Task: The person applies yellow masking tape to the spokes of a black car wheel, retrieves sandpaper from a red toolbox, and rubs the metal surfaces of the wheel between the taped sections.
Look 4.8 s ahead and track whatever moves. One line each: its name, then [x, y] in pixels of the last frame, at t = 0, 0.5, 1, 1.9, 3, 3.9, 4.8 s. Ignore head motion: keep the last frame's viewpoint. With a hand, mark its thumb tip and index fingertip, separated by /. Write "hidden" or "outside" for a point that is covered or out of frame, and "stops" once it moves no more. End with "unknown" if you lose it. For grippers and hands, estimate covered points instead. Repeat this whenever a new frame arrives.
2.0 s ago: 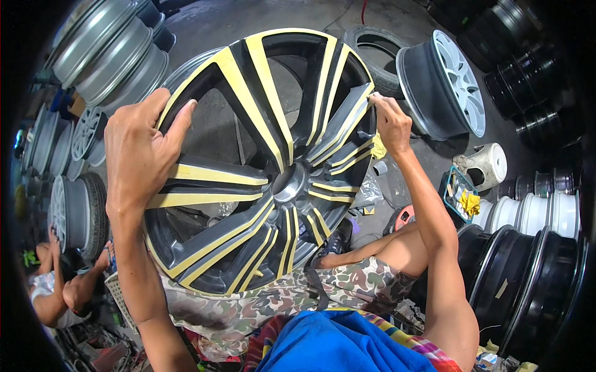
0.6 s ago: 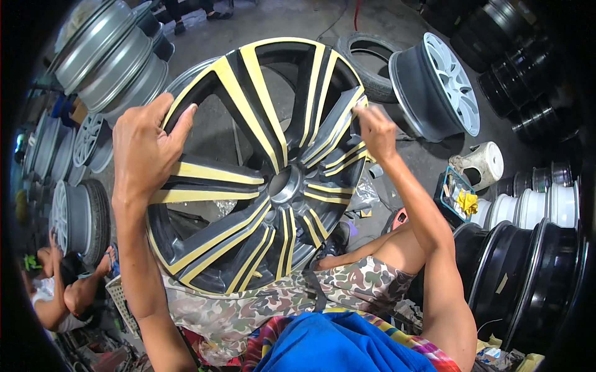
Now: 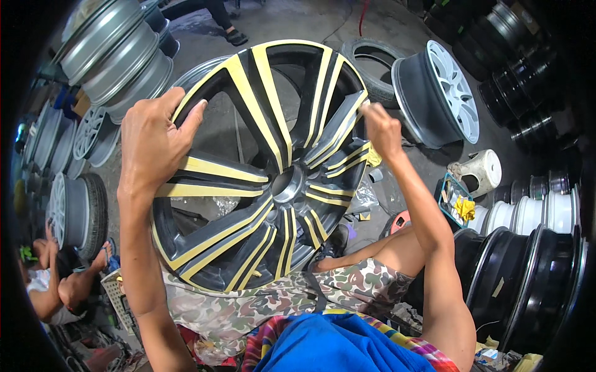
black wheel with yellow masking tape: [279, 179] [275, 181] [272, 179] [270, 179] [277, 172] [282, 173] [276, 160]
small piece of sandpaper: [365, 105] [339, 139] [332, 145] [323, 149] [362, 144] [372, 162] hidden
left hand: [199, 105]/[176, 117] [199, 103]/[176, 115] [202, 95]/[180, 104] [197, 93]/[180, 101] [188, 116]/[165, 127] [213, 80]/[188, 88] [166, 174]/[159, 197]
right hand: [370, 116]/[362, 108] [349, 148]/[340, 140] [338, 155]/[331, 149] [329, 160]/[322, 153] [365, 156]/[360, 150] [366, 172]/[370, 165] [323, 194]/[319, 198]

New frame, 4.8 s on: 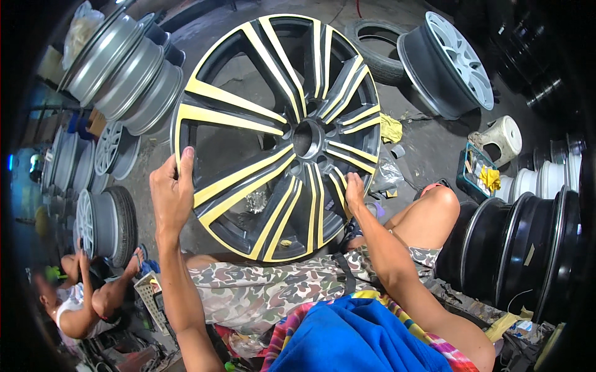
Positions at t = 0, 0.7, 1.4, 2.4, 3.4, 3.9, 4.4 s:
black wheel with yellow masking tape: [296, 138] [298, 148] [305, 142] stops
small piece of sandpaper: hidden hidden [376, 147] [374, 107] [390, 102] [383, 107] [372, 115]
left hand: [189, 150]/[183, 176] [226, 56]/[205, 72] [247, 49]/[232, 48] [237, 53]/[227, 50] [233, 58]/[220, 61] [235, 58]/[222, 62] [236, 58]/[228, 52]
right hand: [348, 173]/[344, 178] [331, 205]/[321, 209] [378, 155]/[374, 143] [378, 107]/[379, 106] [390, 106]/[390, 101] [384, 110]/[381, 106] [381, 125]/[369, 110]

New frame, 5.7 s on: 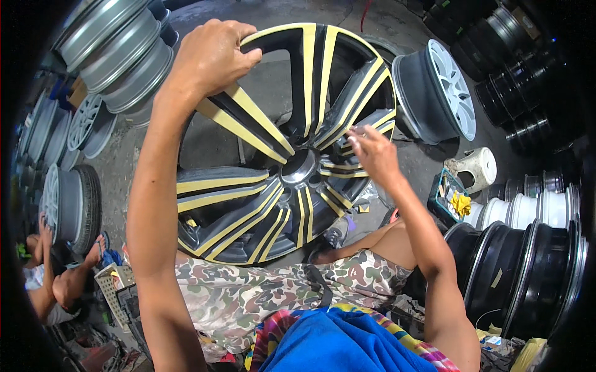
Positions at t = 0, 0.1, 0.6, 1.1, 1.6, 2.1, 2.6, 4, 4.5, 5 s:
small piece of sandpaper: [351, 135] [376, 116] [355, 138] [347, 138] [353, 132] [369, 120] [382, 113] [377, 113] [379, 118] [372, 123]
left hand: [248, 49]/[247, 34] [252, 49]/[252, 33] [250, 52]/[248, 36] [247, 54]/[246, 42] [247, 49]/[244, 39] [246, 50]/[239, 42] [244, 50]/[233, 45] [237, 54]/[223, 52] [237, 53]/[223, 51] [235, 57]/[220, 57]
right hand: [354, 140]/[351, 134] [373, 119]/[372, 113] [354, 140]/[352, 132] [342, 147]/[341, 137] [351, 138]/[350, 128] [365, 127]/[366, 118] [376, 126]/[374, 114] [378, 125]/[376, 114] [379, 128]/[379, 116] [370, 132]/[368, 120]

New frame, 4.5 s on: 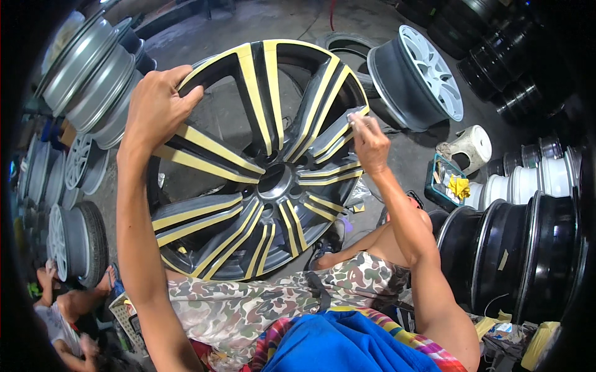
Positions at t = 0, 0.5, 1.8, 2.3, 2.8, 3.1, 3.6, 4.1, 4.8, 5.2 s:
small piece of sandpaper: [354, 118] [347, 124] [344, 127] [362, 121] [353, 132] [357, 129] [367, 118] [370, 116] [359, 124] [333, 149]
left hand: [195, 86]/[183, 86] [195, 90]/[182, 91] [200, 87]/[199, 75] [194, 89]/[185, 86] [195, 85]/[186, 80] [194, 86]/[183, 86] [193, 87]/[183, 88] [194, 86]/[184, 84] [196, 83]/[187, 82] [194, 85]/[191, 75]
right hand: [356, 127]/[353, 116] [347, 134]/[343, 122] [350, 136]/[341, 126] [366, 132]/[362, 121] [358, 139]/[350, 130] [360, 137]/[353, 127] [371, 130]/[366, 118] [372, 124]/[368, 115] [362, 133]/[355, 123] [338, 159]/[330, 147]

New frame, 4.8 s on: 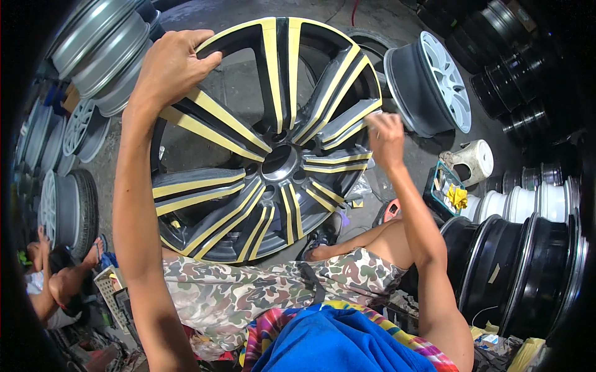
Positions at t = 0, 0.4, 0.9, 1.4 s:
small piece of sandpaper: [372, 119] [343, 140] [340, 143] [313, 158]
right hand: [374, 128]/[368, 118] [347, 151]/[341, 138] [344, 148]/[338, 137] [321, 170]/[317, 158]

